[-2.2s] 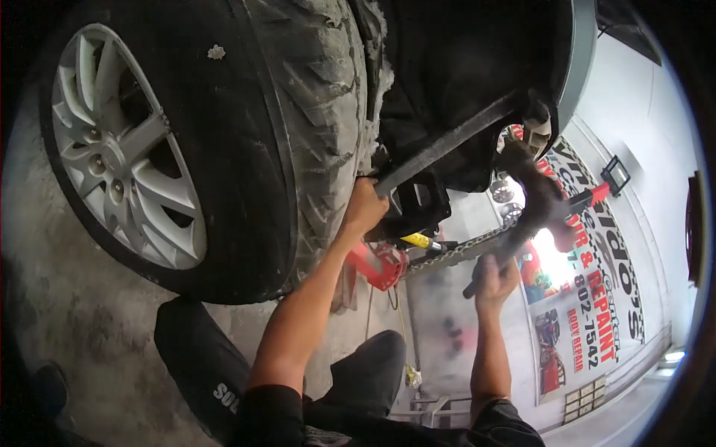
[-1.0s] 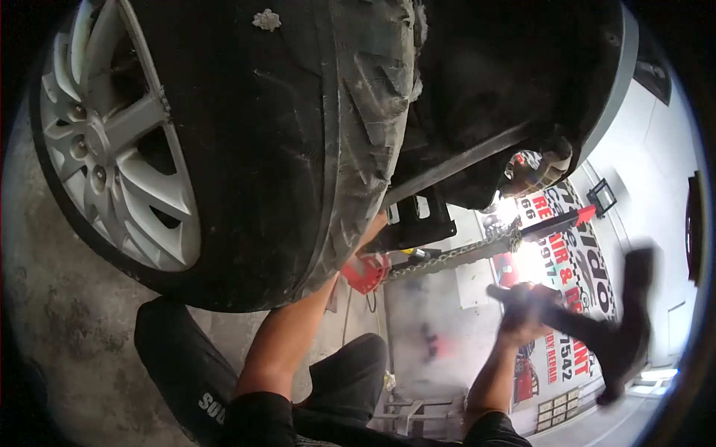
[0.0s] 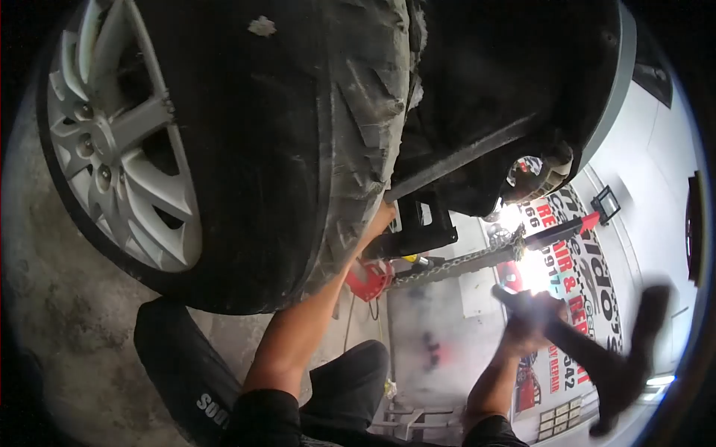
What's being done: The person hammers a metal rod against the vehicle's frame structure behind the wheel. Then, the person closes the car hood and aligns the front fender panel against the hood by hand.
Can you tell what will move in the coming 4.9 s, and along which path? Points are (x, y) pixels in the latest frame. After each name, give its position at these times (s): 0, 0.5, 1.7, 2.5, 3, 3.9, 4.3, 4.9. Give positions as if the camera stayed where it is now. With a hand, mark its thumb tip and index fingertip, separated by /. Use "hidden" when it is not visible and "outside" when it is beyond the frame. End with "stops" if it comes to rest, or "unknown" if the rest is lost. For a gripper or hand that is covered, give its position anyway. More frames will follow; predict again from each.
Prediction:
large metal hammer: (582, 349) (478, 256) (495, 231) (562, 272) (482, 255) (465, 303) (410, 302) (373, 291)
long flat metal bar: (453, 162) (448, 175) (454, 179) (457, 175) (454, 191) (428, 173) (416, 166) (344, 161)
left hand: (385, 198)/(378, 188) (377, 208)/(372, 198) (397, 214)/(390, 201) (395, 219)/(390, 206) (394, 230)/(392, 217) (401, 213)/(390, 212) (414, 215)/(403, 202) (328, 211)/(320, 198)
right hand: (528, 296)/(522, 298) (458, 276)/(464, 272) (471, 255)/(471, 266) (530, 288)/(529, 291) (473, 288)/(476, 282) (440, 320)/(433, 329) (394, 321)/(391, 321) (363, 304)/(360, 307)

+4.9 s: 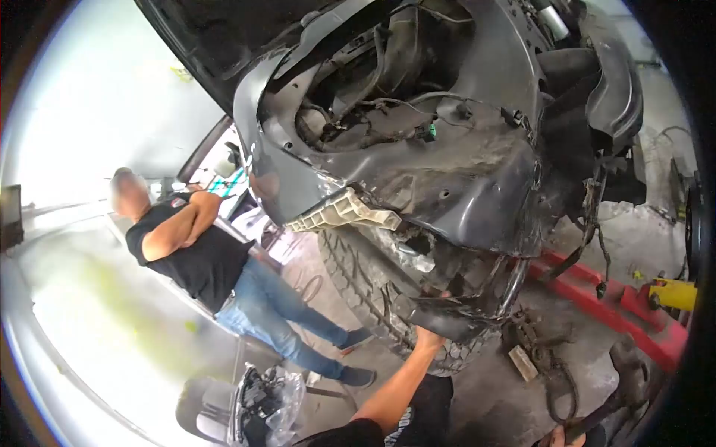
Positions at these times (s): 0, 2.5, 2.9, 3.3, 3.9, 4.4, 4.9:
large metal hammer: (604, 410) hidden (612, 384) (609, 388) (585, 398) (581, 407) outside
long flat metal bar: (401, 274) hidden (362, 270) (366, 268) (378, 260) (417, 244) (408, 232)

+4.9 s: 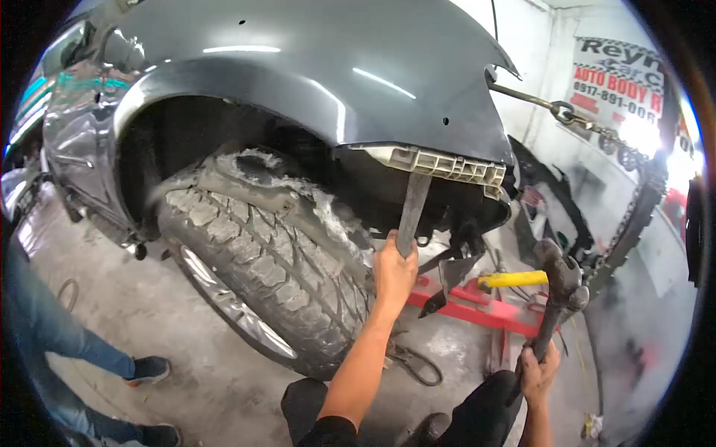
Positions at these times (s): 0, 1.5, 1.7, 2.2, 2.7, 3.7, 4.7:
large metal hammer: (550, 321) (513, 284) (487, 240) (479, 247) hidden (513, 273) (520, 298)
long flat metal bar: (412, 212) (418, 216) (418, 228) (414, 231) (413, 234) (420, 208) (417, 217)
left hand: (415, 241)/(406, 239) (408, 253)/(404, 254) (413, 255)/(409, 254) (413, 259)/(408, 257) (407, 263)/(405, 259) (411, 251)/(407, 251) (404, 266)/(402, 266)
right hand: (526, 350)/(529, 347) (489, 301)/(505, 287) (487, 278)/(498, 261) (471, 281)/(486, 270) (511, 277)/(524, 273) (497, 308)/(514, 310) (498, 322)/(506, 331)

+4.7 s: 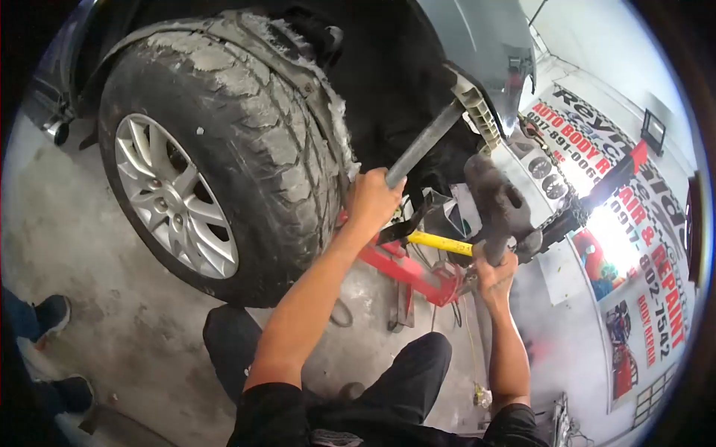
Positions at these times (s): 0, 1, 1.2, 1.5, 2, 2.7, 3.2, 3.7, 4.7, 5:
large metal hammer: (497, 232) (465, 191) (472, 244) (506, 231) (491, 194) (466, 228) (504, 205) (597, 236) (476, 308) (446, 320)
long flat metal bar: (423, 144) (411, 158) (431, 152) (426, 148) (429, 146) (436, 158) (436, 140) (432, 140) (377, 171) (333, 221)
left hand: (397, 184)/(391, 185) (394, 216)/(388, 205) (393, 201)/(390, 192) (383, 207)/(381, 197) (382, 201)/(380, 191) (387, 208)/(383, 203) (393, 183)/(389, 175) (392, 183)/(389, 174) (379, 240)/(372, 247) (362, 295)/(353, 304)
right hand: (477, 249)/(479, 259) (476, 238)/(480, 234) (465, 260)/(470, 249) (476, 236)/(483, 255) (472, 225)/(479, 230) (474, 243)/(481, 235) (472, 218)/(477, 236) (550, 236)/(557, 236) (443, 317)/(443, 327) (420, 332)/(419, 341)

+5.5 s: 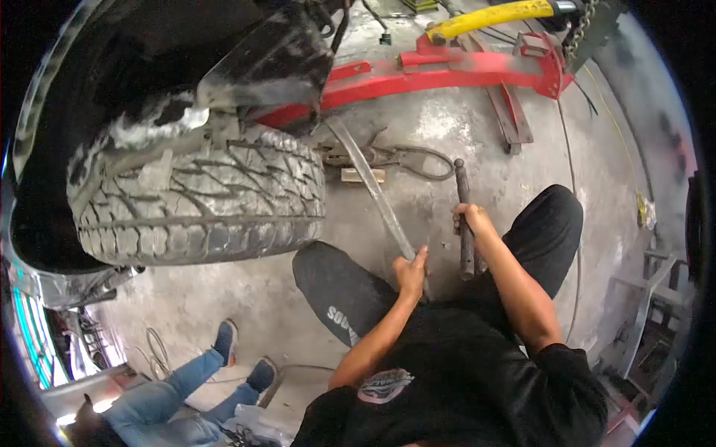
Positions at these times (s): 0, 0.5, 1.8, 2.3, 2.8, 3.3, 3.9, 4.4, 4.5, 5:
large metal hammer: (464, 218) (468, 164) (465, 152) stops
long flat metal bar: (380, 203) (426, 165) (439, 134) stops
left hand: (423, 244)/(422, 258) (435, 198)/(423, 191) unknown
right hand: (457, 205)/(458, 212) (459, 175)/(468, 161) (593, 119)/(568, 111) unknown

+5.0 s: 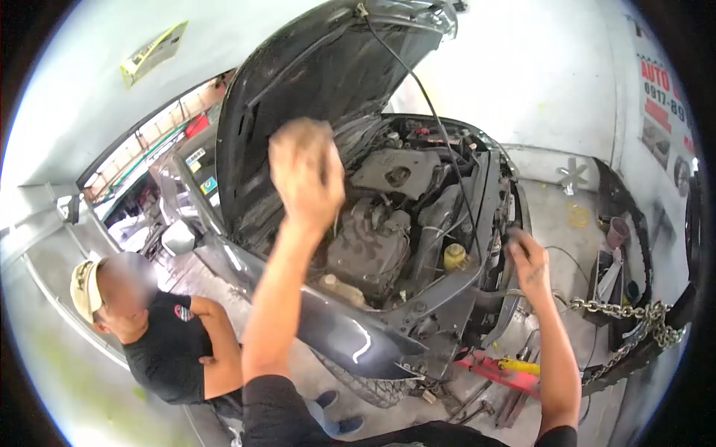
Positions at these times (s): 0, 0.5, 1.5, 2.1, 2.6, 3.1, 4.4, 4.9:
dark gray car hood: (308, 84) (344, 74) (333, 98) hidden hidden (343, 99) (439, 227) (411, 248)
thin black hood prop rod: (441, 129) (447, 116) (489, 137) hidden hidden (496, 209) hidden hidden
left hand: (333, 149)/(331, 136) (329, 12)/(297, 21) (346, 6)/(311, 13) unknown
right hand: (516, 245)/(514, 232) (444, 129)/(446, 115) (476, 123)/(479, 112) unknown

